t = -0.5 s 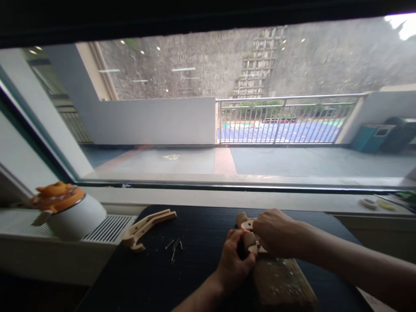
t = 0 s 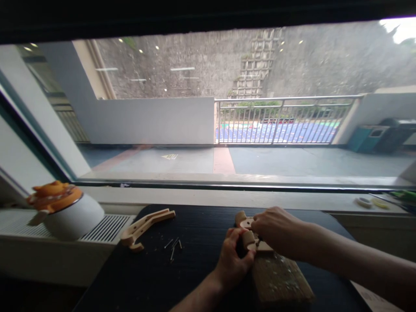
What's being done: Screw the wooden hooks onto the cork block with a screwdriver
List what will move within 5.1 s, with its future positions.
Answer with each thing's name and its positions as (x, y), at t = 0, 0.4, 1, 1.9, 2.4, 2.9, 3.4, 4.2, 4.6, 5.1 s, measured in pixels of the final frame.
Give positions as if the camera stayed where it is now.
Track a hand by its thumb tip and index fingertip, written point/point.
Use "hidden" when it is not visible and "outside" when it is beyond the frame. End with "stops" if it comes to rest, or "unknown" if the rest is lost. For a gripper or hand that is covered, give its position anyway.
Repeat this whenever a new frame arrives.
black-handled screwdriver: (258, 240) (260, 237) (259, 239) (262, 239) (260, 239) (259, 240) (262, 239) (263, 239) (260, 240) (269, 235)
right hand: (268, 239)/(262, 239) (262, 236)/(259, 233) (261, 231)/(264, 234) (266, 240)/(261, 235) (265, 234)/(264, 236) (263, 234)/(256, 236) (263, 238)/(259, 232) (263, 240)/(259, 234) (263, 236)/(259, 238) unknown

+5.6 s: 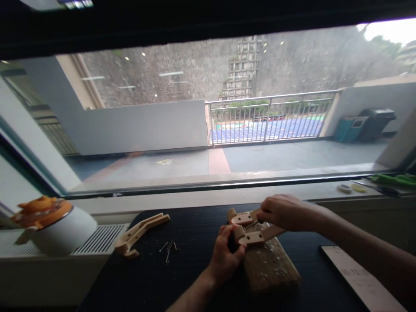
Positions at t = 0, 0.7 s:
black-handled screwdriver: (261, 219) (287, 219)
right hand: (257, 212)/(269, 221) (281, 219)/(281, 216)

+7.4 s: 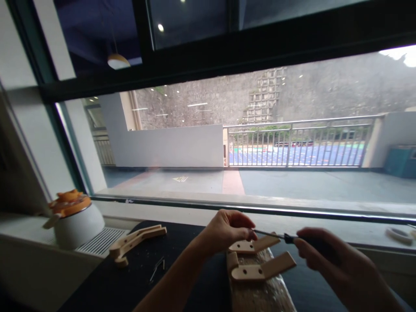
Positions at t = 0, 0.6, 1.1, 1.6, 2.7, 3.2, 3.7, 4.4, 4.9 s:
black-handled screwdriver: (292, 240) (274, 232) (265, 239) stops
small metal screw: (252, 230) (266, 262) (263, 272) (263, 272) (260, 269) (260, 269) (260, 269) hidden hidden
left hand: (256, 235)/(257, 230) (265, 266)/(269, 265) (268, 271)/(263, 276) (267, 272)/(264, 268) (236, 285)/(238, 266) (237, 284)/(239, 261) (253, 262)/(255, 253) (261, 273)/(259, 272) (264, 270)/(260, 274)
right hand: (295, 241)/(297, 236) (268, 227)/(276, 232) (260, 233)/(268, 241) (260, 235)/(268, 241) (263, 235)/(264, 234) (261, 235)/(263, 236) (258, 236)/(263, 242) (259, 237)/(265, 244) (265, 234)/(255, 220)

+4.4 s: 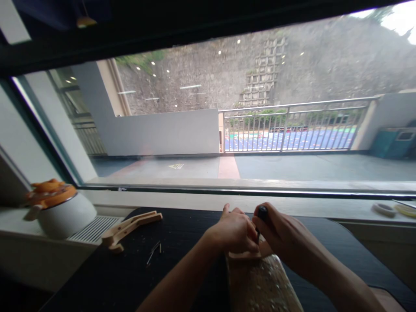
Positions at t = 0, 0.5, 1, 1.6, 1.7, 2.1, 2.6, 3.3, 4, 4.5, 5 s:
right hand: (256, 219)/(262, 226) (262, 216)/(252, 203) (259, 216)/(253, 206) (261, 214)/(255, 205) (260, 215)/(255, 206) (262, 214)/(256, 206) (262, 216)/(251, 203) stops

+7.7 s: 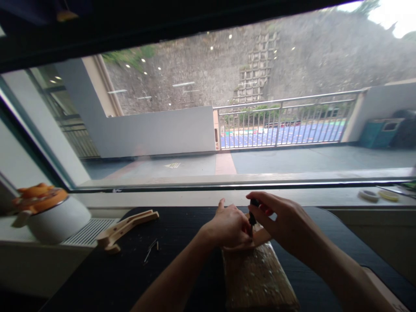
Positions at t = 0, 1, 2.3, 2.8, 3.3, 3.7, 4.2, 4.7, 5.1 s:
left hand: (255, 240)/(249, 244) (252, 242)/(250, 242) (253, 241)/(250, 241) (253, 241)/(248, 241) (252, 241)/(250, 242) (252, 241)/(249, 241) (248, 242)/(246, 239) (250, 263)/(256, 260) (253, 267)/(262, 253)

